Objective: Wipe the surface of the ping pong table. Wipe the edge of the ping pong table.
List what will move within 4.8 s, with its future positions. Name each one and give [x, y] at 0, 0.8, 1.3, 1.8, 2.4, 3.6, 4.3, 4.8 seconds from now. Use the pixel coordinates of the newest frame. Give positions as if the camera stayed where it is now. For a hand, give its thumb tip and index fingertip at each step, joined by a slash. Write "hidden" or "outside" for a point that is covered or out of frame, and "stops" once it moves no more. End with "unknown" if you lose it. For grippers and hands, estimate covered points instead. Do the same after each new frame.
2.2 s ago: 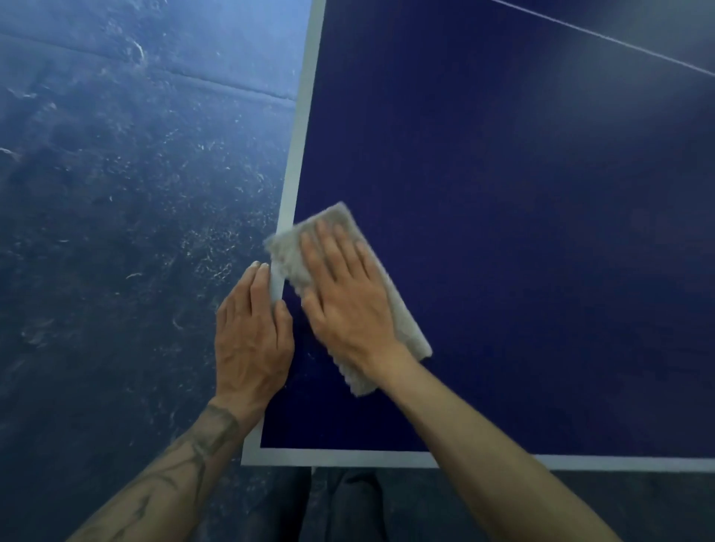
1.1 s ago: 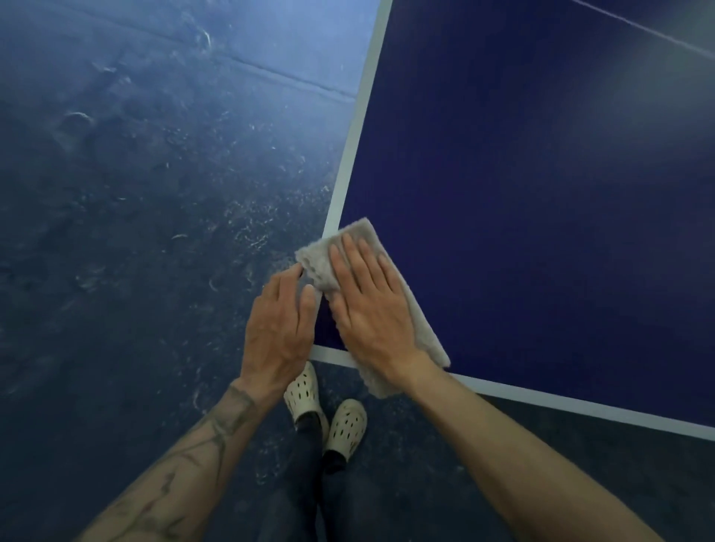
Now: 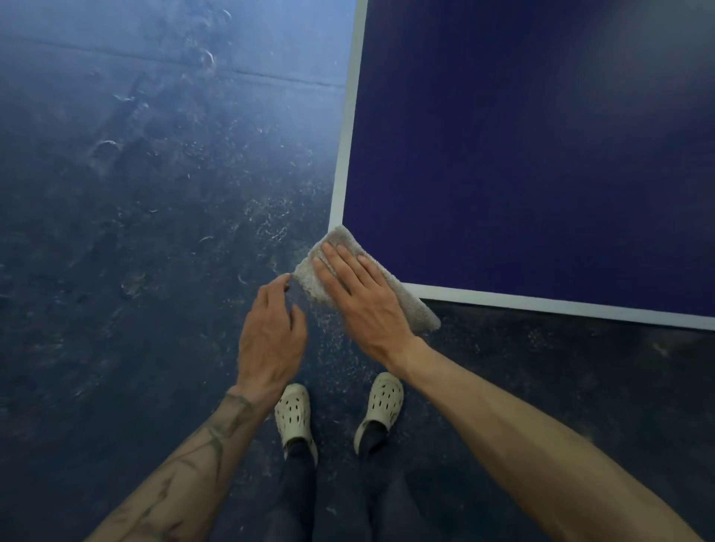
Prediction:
gray cleaning cloth: [360, 284] [291, 333] [316, 368] [347, 363] [347, 347] [269, 339] [363, 312] [375, 303]
left hand: [293, 305]/[287, 275] [296, 335]/[303, 340] [312, 354]/[274, 304] [328, 344]/[319, 348] [340, 314]/[335, 322] [297, 266]/[298, 300] [447, 256]/[449, 254] [456, 276]/[474, 272]
right hand: [356, 291]/[323, 254] [291, 356]/[309, 315] [337, 356]/[337, 338] [364, 354]/[375, 355] [341, 348]/[342, 335] [277, 326]/[283, 317] [355, 314]/[375, 310] [391, 303]/[377, 298]

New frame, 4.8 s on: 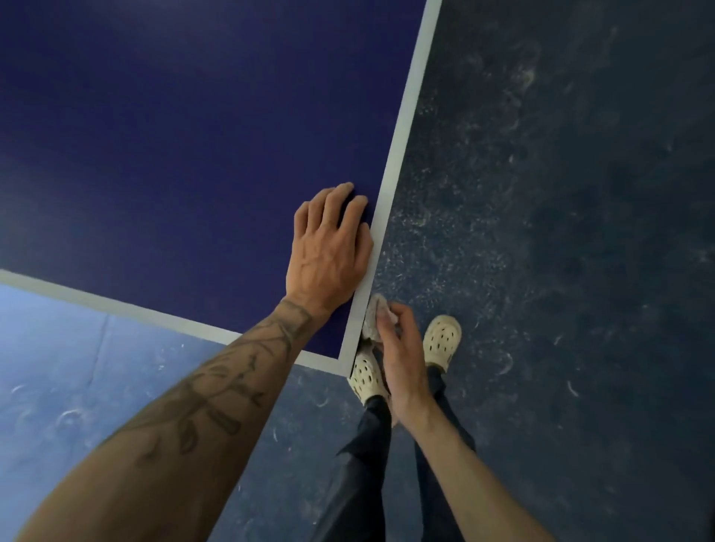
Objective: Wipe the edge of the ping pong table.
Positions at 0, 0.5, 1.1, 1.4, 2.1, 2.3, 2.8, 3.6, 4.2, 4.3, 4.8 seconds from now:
gray cleaning cloth: [375, 318] [391, 262] [398, 228] [419, 139] [434, 88] [456, 1] outside outside outside outside outside
left hand: [358, 223]/[356, 200] [360, 198]/[358, 175] [391, 129]/[388, 94] [392, 130]/[388, 90] outside outside outside outside outside outside outside
right hand: [379, 303]/[370, 311] [390, 255]/[385, 258] [393, 223]/[392, 219] [417, 133]/[416, 129] [426, 85]/[426, 82] outside/[448, 1] outside outside outside outside outside

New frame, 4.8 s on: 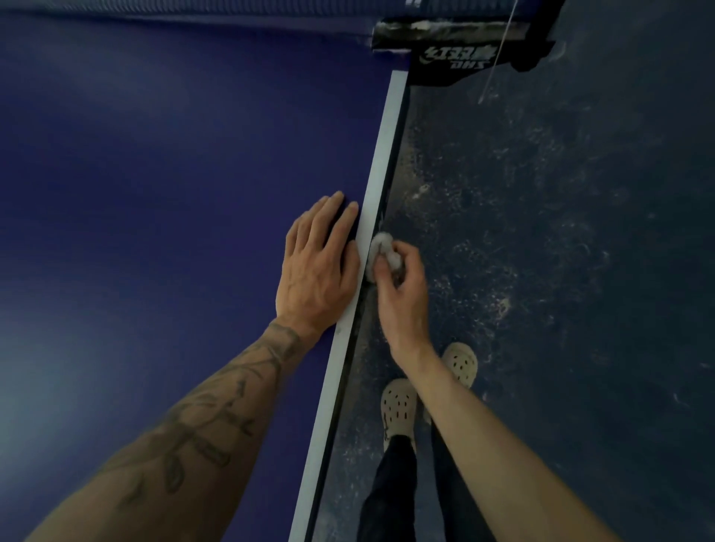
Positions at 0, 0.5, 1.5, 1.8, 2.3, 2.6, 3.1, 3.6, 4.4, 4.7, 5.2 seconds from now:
gray cleaning cloth: [382, 256] [392, 209] [416, 112] [437, 131] outside outside outside outside outside outside outside
left hand: [347, 237]/[344, 200] [348, 237]/[345, 199] [382, 101]/[375, 66] [384, 95]/[376, 67] outside outside outside outside outside outside outside
right hand: [378, 255]/[381, 243] [386, 209]/[390, 198] [413, 111]/[415, 101] [435, 126]/[438, 114] outside outside outside outside outside outside outside

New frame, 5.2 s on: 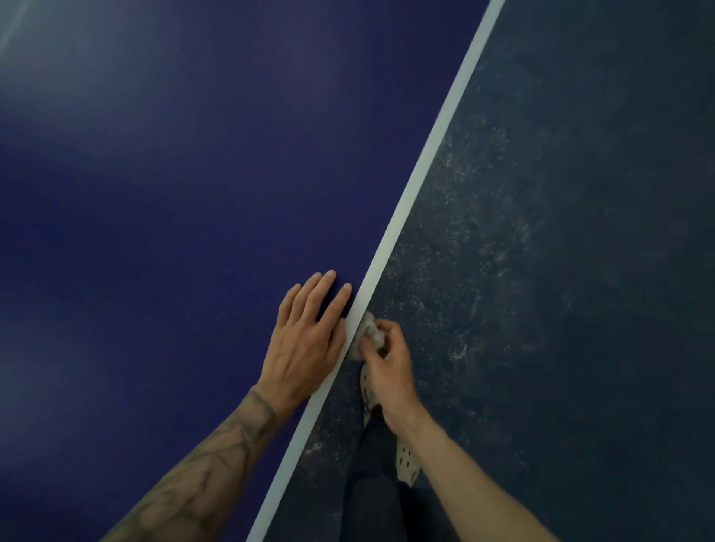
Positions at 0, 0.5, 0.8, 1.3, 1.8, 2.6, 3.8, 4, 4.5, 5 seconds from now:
gray cleaning cloth: [368, 334] [400, 263] [421, 215] [452, 149] [467, 115] [509, 21] outside outside outside outside
left hand: [337, 316]/[340, 280] [412, 177]/[414, 146] [432, 133]/[437, 102] [427, 139]/[433, 105] [428, 141]/[432, 108] outside outside outside outside outside
right hand: [362, 332]/[365, 321] [393, 264]/[396, 253] [414, 217]/[418, 206] [445, 148]/[450, 138] [461, 114]/[466, 103] [504, 20]/[509, 9] outside outside outside outside

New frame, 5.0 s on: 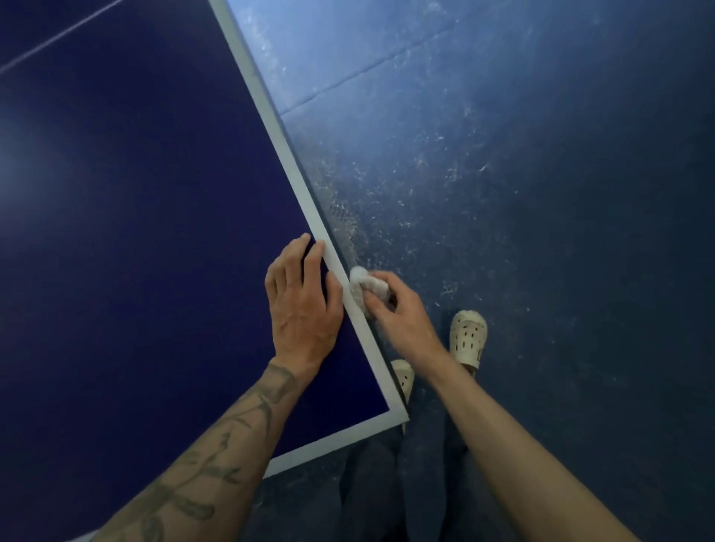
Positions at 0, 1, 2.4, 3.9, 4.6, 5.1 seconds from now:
gray cleaning cloth: [366, 288] [330, 185] [258, 39] outside outside outside
left hand: [325, 271]/[314, 243] [283, 160]/[284, 173] outside/[181, 4] outside outside outside
right hand: [365, 290]/[360, 278] [321, 190]/[321, 183] [250, 38]/[250, 35] outside outside outside

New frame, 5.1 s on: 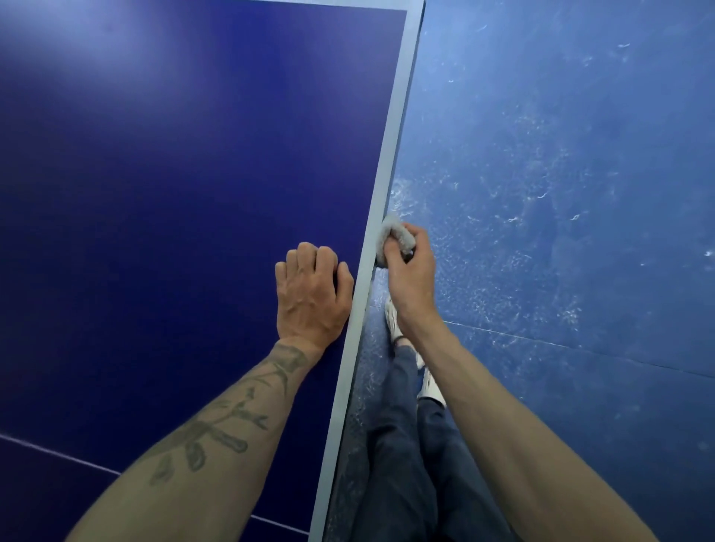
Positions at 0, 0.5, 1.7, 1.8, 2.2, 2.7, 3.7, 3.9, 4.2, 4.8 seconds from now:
gray cleaning cloth: [393, 239] [407, 175] [437, 8] outside outside outside outside outside outside outside
left hand: [333, 265]/[324, 274] [353, 167]/[343, 176] [369, 40]/[365, 55] [370, 41]/[367, 57] [282, 3]/[288, 12] [221, 8]/[228, 14] [95, 13]/[110, 27] [100, 16]/[109, 22] [101, 20]/[106, 21] [39, 14]/[49, 21]
right hand: [388, 239]/[391, 228] [402, 176]/[403, 166] [432, 17]/outside [430, 7]/outside outside outside outside outside outside outside

